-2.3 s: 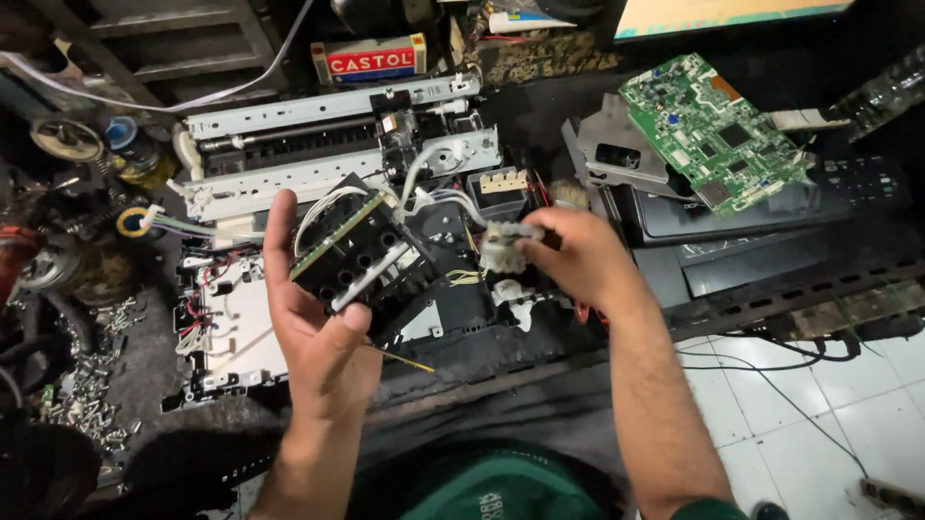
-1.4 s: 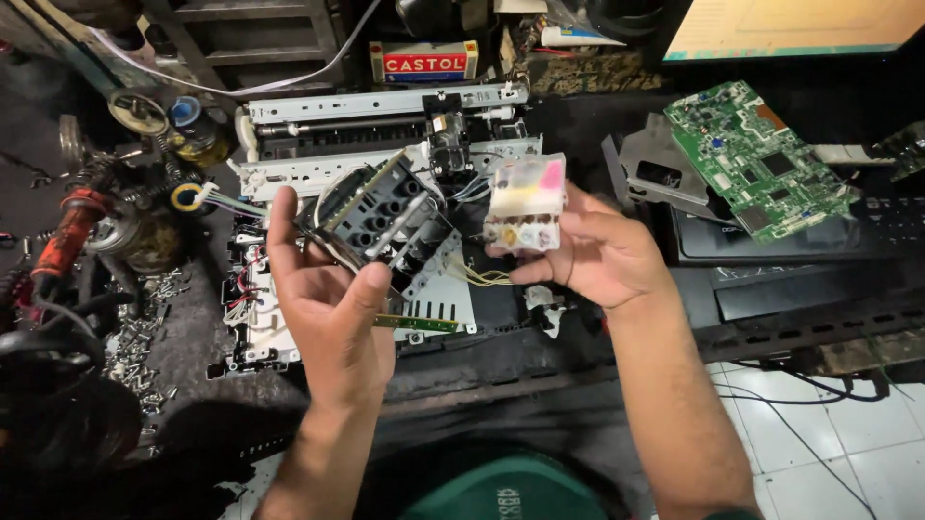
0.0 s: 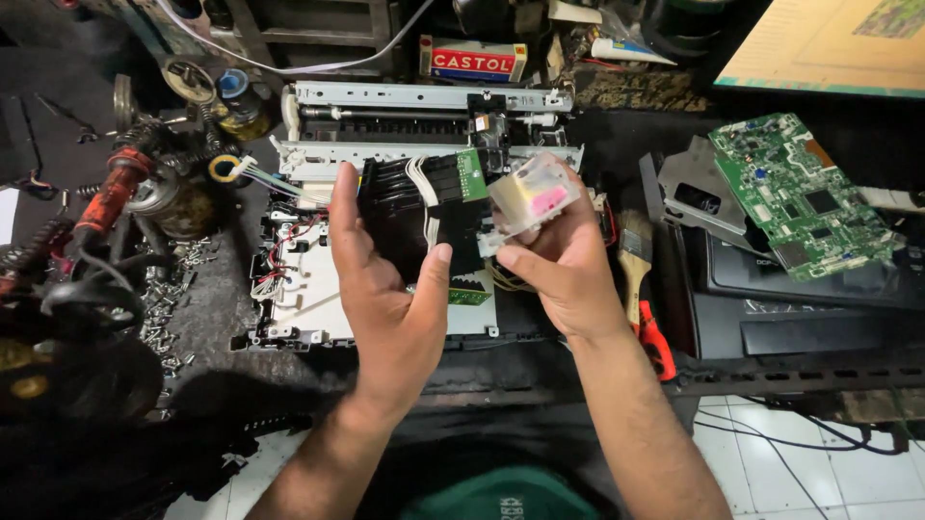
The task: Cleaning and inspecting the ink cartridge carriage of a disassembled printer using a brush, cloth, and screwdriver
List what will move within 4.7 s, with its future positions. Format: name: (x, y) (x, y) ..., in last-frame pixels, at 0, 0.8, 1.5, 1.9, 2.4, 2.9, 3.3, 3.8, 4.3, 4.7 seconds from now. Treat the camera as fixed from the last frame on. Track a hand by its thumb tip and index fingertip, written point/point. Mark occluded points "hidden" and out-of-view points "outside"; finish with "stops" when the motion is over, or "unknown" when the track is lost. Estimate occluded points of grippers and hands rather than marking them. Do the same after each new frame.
black ink cartridge carriage with green circuit strip: (419, 214) (434, 215) (424, 213) (430, 211) (431, 208) (431, 202) (441, 195) (457, 192) (482, 186) (492, 192)
translucent white ink damper with pink ink: (529, 199) (527, 214) (516, 208) (517, 205) (512, 200) (495, 168) (497, 153) (507, 147) (516, 139) (511, 137)
left hand: (440, 243)/(347, 177) (441, 237)/(362, 151) (432, 225)/(350, 155) (431, 217)/(364, 147) (435, 214)/(358, 143) (427, 208)/(367, 153) (434, 210)/(376, 158) (449, 208)/(386, 162) (459, 232)/(401, 161) (463, 249)/(488, 137)
right hand: (501, 250)/(540, 163) (484, 264)/(528, 166) (484, 252)/(525, 162) (504, 239)/(526, 161) (494, 239)/(523, 165) (496, 230)/(527, 177) (488, 272)/(504, 189) (489, 253)/(511, 182) (481, 266)/(537, 165) (469, 242)/(519, 169)

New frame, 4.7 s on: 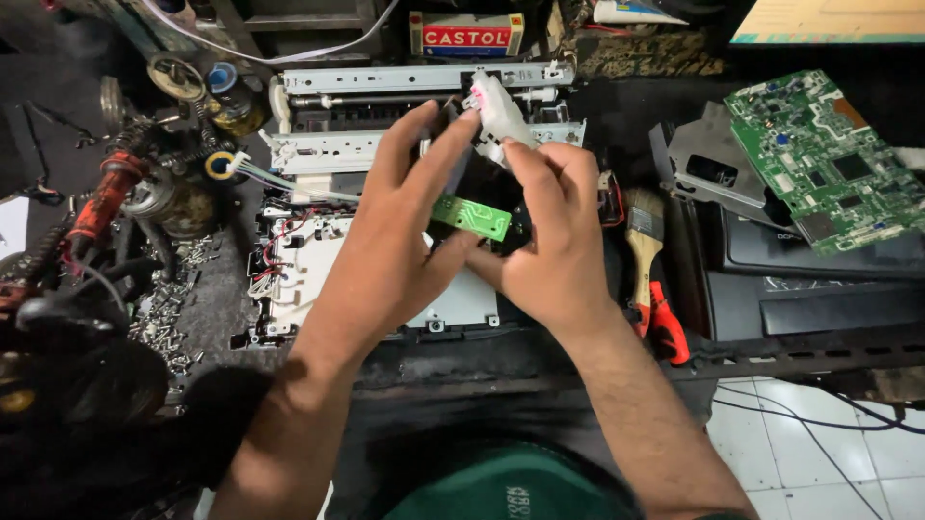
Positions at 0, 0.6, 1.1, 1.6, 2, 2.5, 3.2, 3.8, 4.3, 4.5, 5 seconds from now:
black ink cartridge carriage with green circuit strip: (480, 176) (466, 167) (477, 159) (468, 132) (454, 116) (448, 113) (436, 118) (428, 116) (446, 118) stops
translucent white ink damper with pink ink: (499, 116) (500, 117) (518, 107) (529, 116) (524, 123) (516, 126) (506, 130) (500, 127) (515, 136) stops
left hand: (454, 238)/(469, 118) (449, 225)/(464, 104) (493, 250)/(418, 125) (504, 208)/(462, 179) (507, 189)/(420, 106) (495, 186)/(399, 96) (458, 182)/(407, 212) (467, 171)/(412, 110) (477, 182)/(414, 121) (470, 182)/(417, 136) (468, 191)/(406, 136)
right hand: (461, 230)/(508, 150) (468, 224)/(506, 151) (464, 232)/(526, 142) (484, 232)/(528, 141) (521, 226)/(507, 151) (524, 254)/(524, 143) (512, 262)/(522, 149) (508, 268)/(501, 163) (510, 243)/(493, 165) (512, 247)/(489, 163) (516, 248)/(492, 170)

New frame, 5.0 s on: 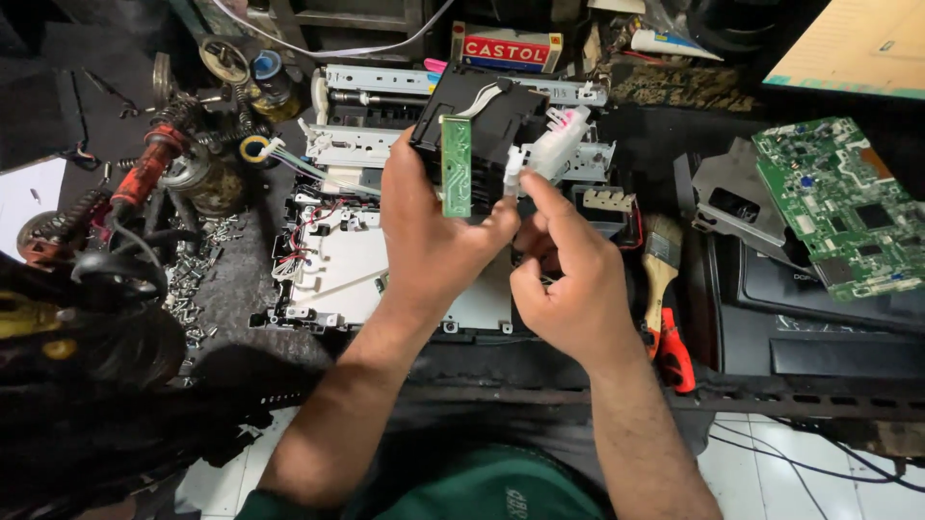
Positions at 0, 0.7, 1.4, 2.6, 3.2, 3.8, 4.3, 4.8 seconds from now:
black ink cartridge carriage with green circuit strip: (481, 126) (492, 125) (484, 127) (461, 122) (465, 123) (468, 114) stops
translucent white ink damper with pink ink: (549, 149) (562, 148) (554, 141) (531, 140) (535, 141) (542, 144) stops
left hand: (498, 197)/(446, 138) (515, 195)/(446, 126) (506, 183)/(445, 139) (490, 154)/(432, 125) (490, 159)/(451, 131) (492, 181)/(436, 139) stops
right hand: (537, 257)/(524, 179) (536, 266)/(546, 178) (529, 279)/(535, 176) (526, 267)/(509, 186) (530, 271)/(526, 191) (605, 242)/(592, 233) (555, 232)/(542, 216) (561, 253)/(557, 250)

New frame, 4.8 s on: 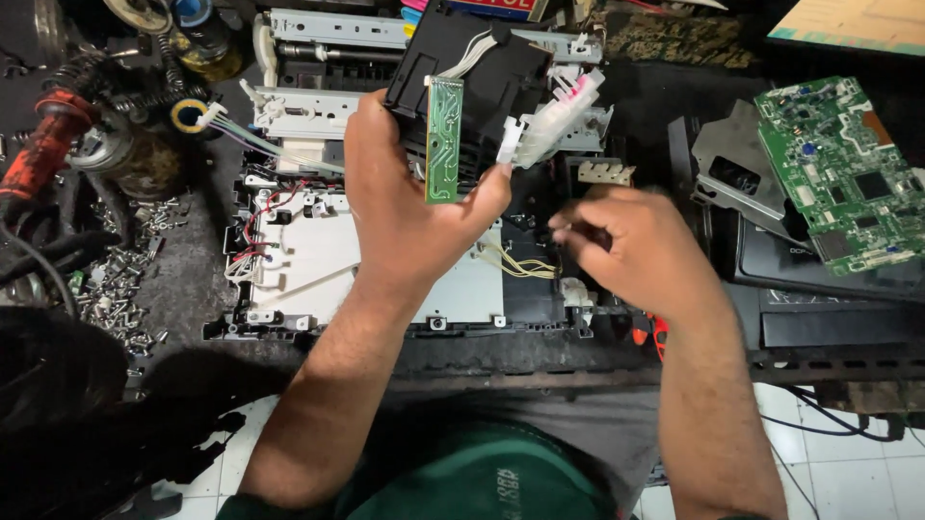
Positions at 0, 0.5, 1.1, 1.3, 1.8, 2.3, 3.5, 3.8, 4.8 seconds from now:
left hand: (492, 161)/(426, 116) (491, 156)/(427, 116) (492, 158)/(422, 118) (491, 159)/(422, 123) (490, 163)/(422, 127) (491, 162)/(423, 129) (492, 163)/(418, 135) (493, 161)/(418, 140) (510, 167)/(425, 134)
right hand: (561, 235)/(556, 232) (552, 253)/(530, 236) (556, 263)/(537, 237) (561, 267)/(540, 246) (545, 265)/(533, 234) (527, 250)/(518, 235) (516, 255)/(520, 239) (548, 224)/(552, 233) (529, 164)/(524, 176)

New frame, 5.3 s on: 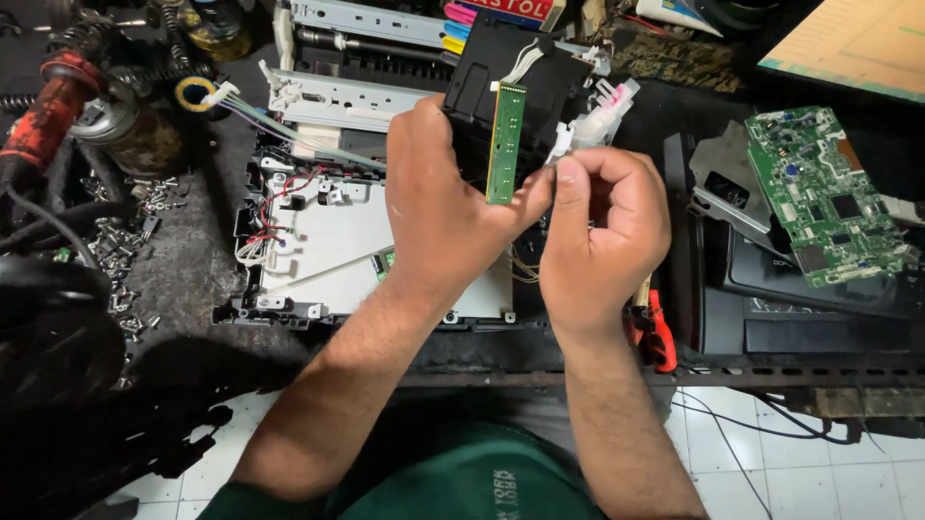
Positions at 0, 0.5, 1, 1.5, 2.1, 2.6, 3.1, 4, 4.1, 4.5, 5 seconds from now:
long screwdriver with red handle: (655, 300) (655, 300) (655, 300) (655, 300) (655, 300) (655, 300) (655, 300) (695, 313) (702, 321) (763, 420) (709, 325)
left hand: (543, 168)/(460, 122) (542, 169)/(470, 129) (543, 167)/(474, 129) (548, 160)/(479, 128) (537, 166)/(474, 128) (538, 168)/(475, 134) (526, 162)/(473, 116) (531, 160)/(481, 119) (533, 158)/(478, 125) (532, 166)/(488, 123) (542, 175)/(493, 135)
right hand: (576, 159)/(568, 171) (579, 158)/(568, 172) (577, 163)/(572, 174) (579, 157)/(571, 169) (571, 168)/(567, 166) (579, 162)/(571, 174) (648, 245)/(667, 224) (699, 355)/(702, 337) (715, 366)/(718, 363) (793, 477)/(773, 419) (730, 347)/(738, 317)

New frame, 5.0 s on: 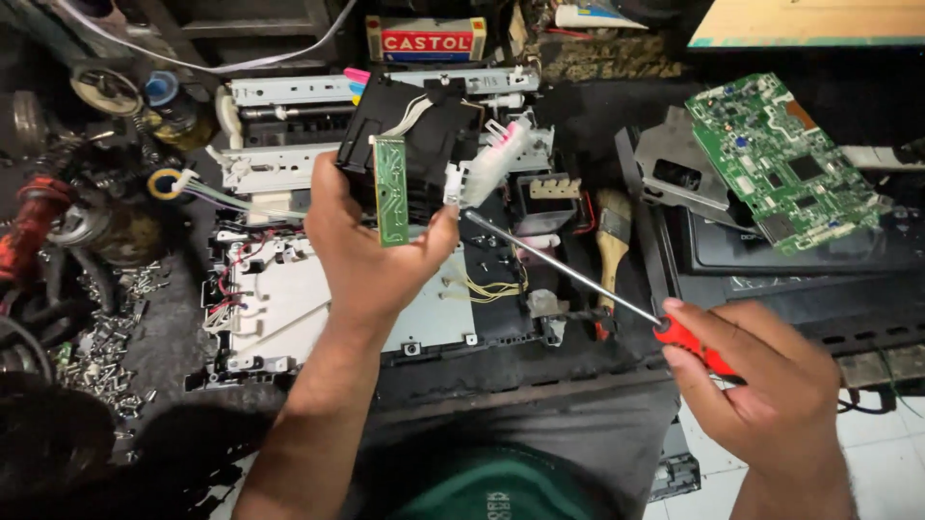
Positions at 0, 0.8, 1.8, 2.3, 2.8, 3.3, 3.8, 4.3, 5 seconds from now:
long screwdriver with red handle: (650, 319) (650, 305) (651, 303) (680, 288) (679, 276) (675, 284) (670, 278) (659, 282) (659, 289)
right hand: (679, 338)/(677, 307) (677, 323)/(674, 293) (680, 323)/(692, 292) (697, 309)/(729, 281) (699, 300)/(729, 278) (696, 308)/(730, 291) (700, 311)/(717, 281) (700, 313)/(711, 292) (705, 312)/(697, 292)

